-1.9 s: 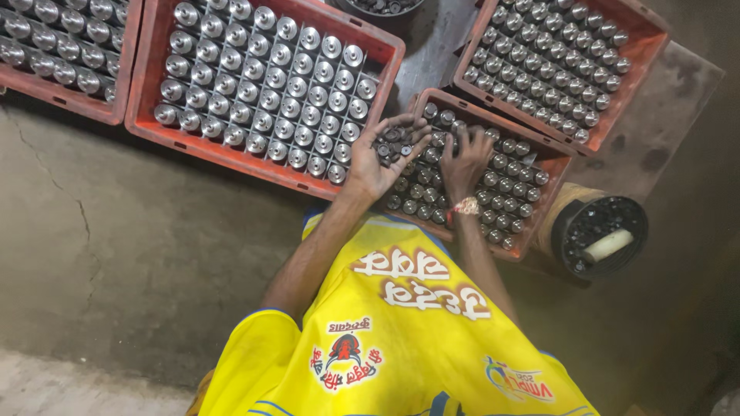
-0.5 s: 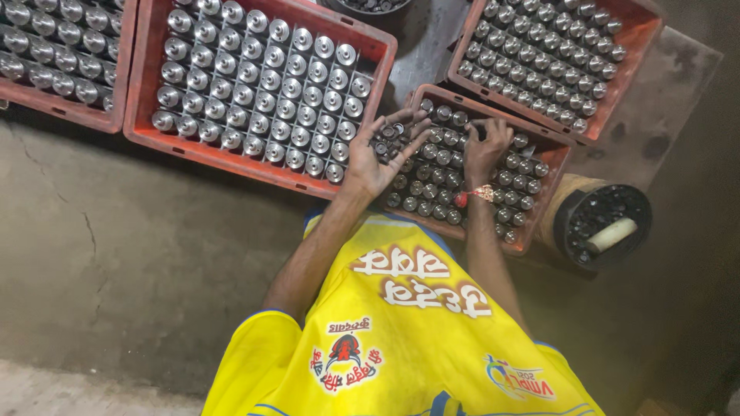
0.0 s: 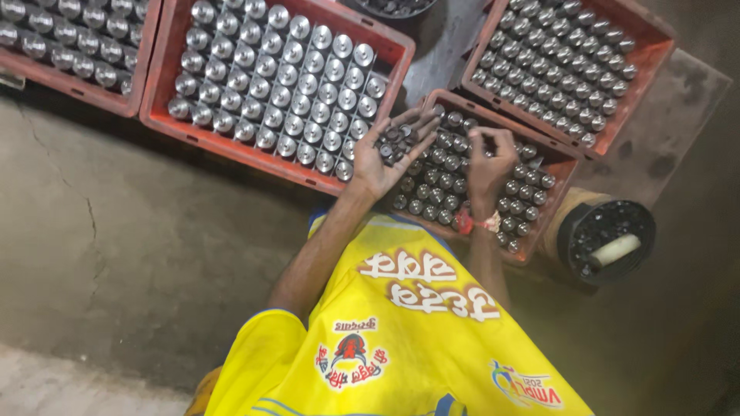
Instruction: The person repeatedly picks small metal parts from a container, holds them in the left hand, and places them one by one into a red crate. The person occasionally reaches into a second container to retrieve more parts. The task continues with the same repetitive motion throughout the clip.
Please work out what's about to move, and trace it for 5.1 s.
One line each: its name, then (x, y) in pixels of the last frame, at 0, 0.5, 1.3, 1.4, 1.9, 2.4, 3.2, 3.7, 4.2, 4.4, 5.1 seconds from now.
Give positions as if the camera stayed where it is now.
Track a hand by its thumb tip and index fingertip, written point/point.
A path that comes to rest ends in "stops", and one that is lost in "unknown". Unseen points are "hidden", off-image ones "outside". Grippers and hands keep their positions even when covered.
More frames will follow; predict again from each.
handful of small dark metal parts: (395, 142) (406, 153) (404, 154) (399, 151) (406, 150) (407, 168) (402, 170) (405, 168) (404, 171) (408, 172) (400, 169)
left hand: (385, 118)/(418, 111) (396, 128)/(432, 123) (399, 131)/(430, 128) (394, 129)/(424, 125) (400, 126)/(432, 123) (404, 142)/(439, 138) (397, 149)/(425, 147) (400, 145)/(431, 139) (399, 150)/(432, 146) (404, 149)/(435, 147) (397, 148)/(426, 147)
right hand: (471, 131)/(475, 129) (430, 161)/(437, 157) (497, 138)/(505, 134) (497, 136)/(506, 132) (497, 140)/(498, 134) (428, 171)/(435, 159) (506, 152)/(515, 153) (460, 166)/(465, 162) (417, 182)/(424, 179) (426, 184)/(432, 179) (518, 160)/(527, 164)

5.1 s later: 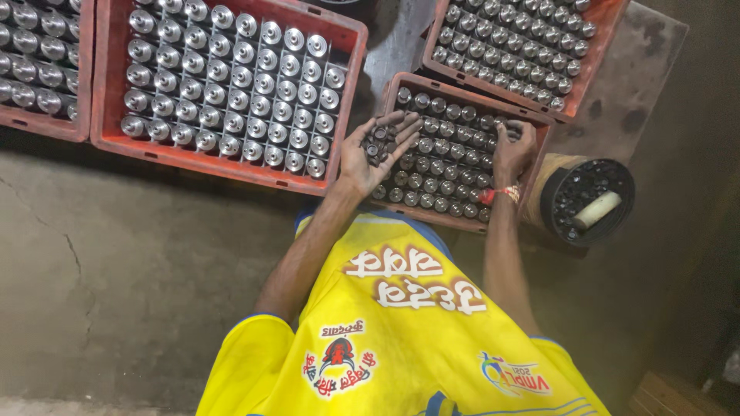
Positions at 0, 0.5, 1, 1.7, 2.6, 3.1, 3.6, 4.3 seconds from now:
handful of small dark metal parts: (378, 142) (374, 139) (376, 146) (373, 149) (355, 138) (368, 136) (368, 143) (374, 140)
left hand: (372, 120)/(402, 114) (366, 117)/(395, 112) (369, 123)/(402, 114) (366, 124)/(398, 118) (339, 113)/(372, 100) (353, 109)/(390, 95) (356, 117)/(391, 104) (362, 112)/(397, 102)
right hand: (500, 117)/(510, 119) (492, 137)/(499, 127) (389, 166)/(390, 152) (392, 168)/(395, 161) (392, 133)/(395, 118) (412, 132)/(416, 126) (379, 156)/(384, 148) (383, 154)/(391, 138)

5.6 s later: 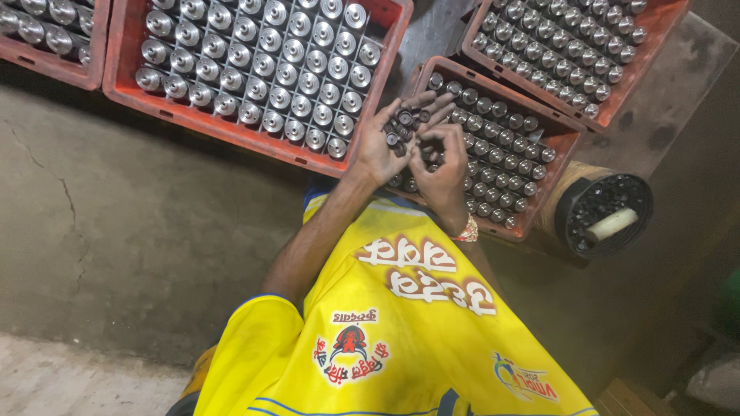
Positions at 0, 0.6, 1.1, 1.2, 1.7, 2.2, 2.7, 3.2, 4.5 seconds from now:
handful of small dark metal parts: (402, 128) (396, 124) (398, 121) (399, 123) (403, 135) (404, 136) (403, 132) (401, 141) (408, 143)
left hand: (397, 98)/(433, 94) (391, 94)/(426, 92) (394, 92)/(428, 88) (393, 91)/(428, 88) (403, 103)/(438, 100) (405, 106)/(436, 106) (403, 101)/(435, 98) (405, 108)/(436, 104) (408, 111)/(440, 110)
right hand: (415, 150)/(425, 139) (450, 116)/(458, 111) (433, 147)/(436, 119) (446, 125)/(449, 119) (438, 130)/(446, 125) (458, 115)/(475, 112) (459, 119)/(465, 115) (416, 129)/(422, 119) (433, 136)/(435, 122)

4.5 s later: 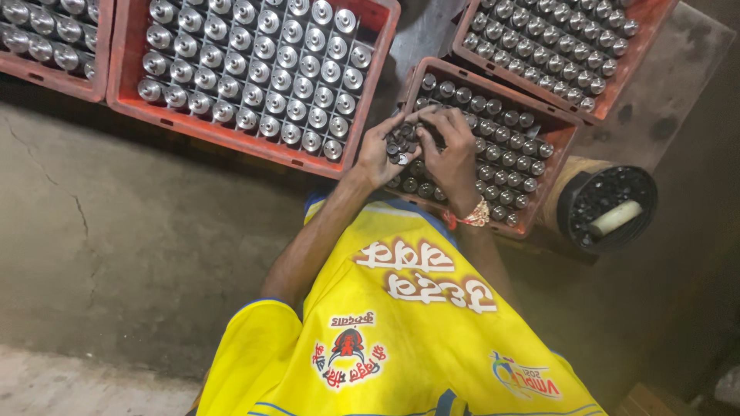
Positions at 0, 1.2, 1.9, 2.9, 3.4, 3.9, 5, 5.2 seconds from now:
handful of small dark metal parts: (401, 142) (405, 136) (392, 136) (400, 137) (424, 156) (423, 145) (414, 132) (425, 133)
left hand: (400, 110)/(431, 108) (405, 106)/(439, 102) (392, 94)/(427, 92) (399, 100)/(422, 101) (427, 128)/(454, 129) (422, 113)/(442, 111) (416, 93)/(446, 96) (427, 97)/(456, 100)
right hand: (423, 132)/(424, 119) (472, 124)/(474, 118) (415, 125)/(417, 115) (430, 138)/(439, 133) (519, 138)/(534, 137) (521, 118)/(533, 121) (501, 135)/(519, 118) (499, 136)/(518, 118)

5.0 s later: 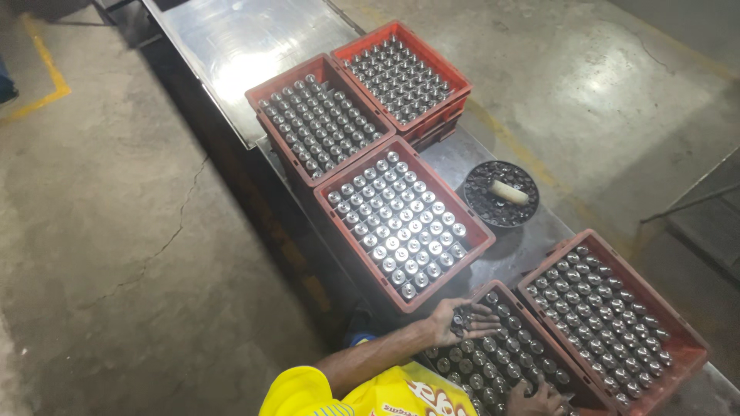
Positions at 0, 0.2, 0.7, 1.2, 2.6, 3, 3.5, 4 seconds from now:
handful of small dark metal parts: (461, 320) (469, 326) outside outside hidden hidden outside outside
left hand: (474, 295)/(495, 309) (481, 302)/(501, 316) outside outside outside outside outside outside
right hand: (527, 371)/(546, 366) (525, 370)/(545, 366) outside outside unknown

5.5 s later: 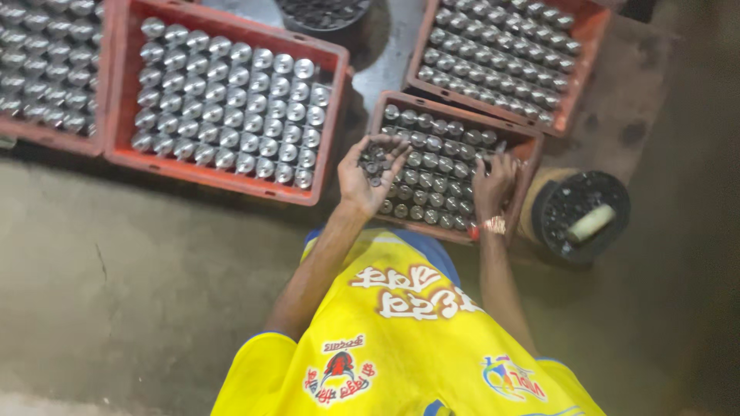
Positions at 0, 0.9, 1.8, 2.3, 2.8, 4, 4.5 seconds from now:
handful of small dark metal parts: (373, 163) (419, 166) (425, 173) (414, 172) (424, 172) (411, 172) (418, 176)
left hand: (364, 139)/(384, 140) (404, 148)/(425, 147) (417, 153)/(428, 158) (405, 153)/(418, 154) (412, 153)/(437, 143) (398, 154)/(419, 150) (407, 157)/(430, 153)
right hand: (477, 157)/(485, 153) (428, 200)/(433, 190) (460, 213)/(467, 205) (503, 168)/(516, 166) (468, 185)/(470, 180) (520, 179)/(527, 170) (515, 185)/(517, 175)

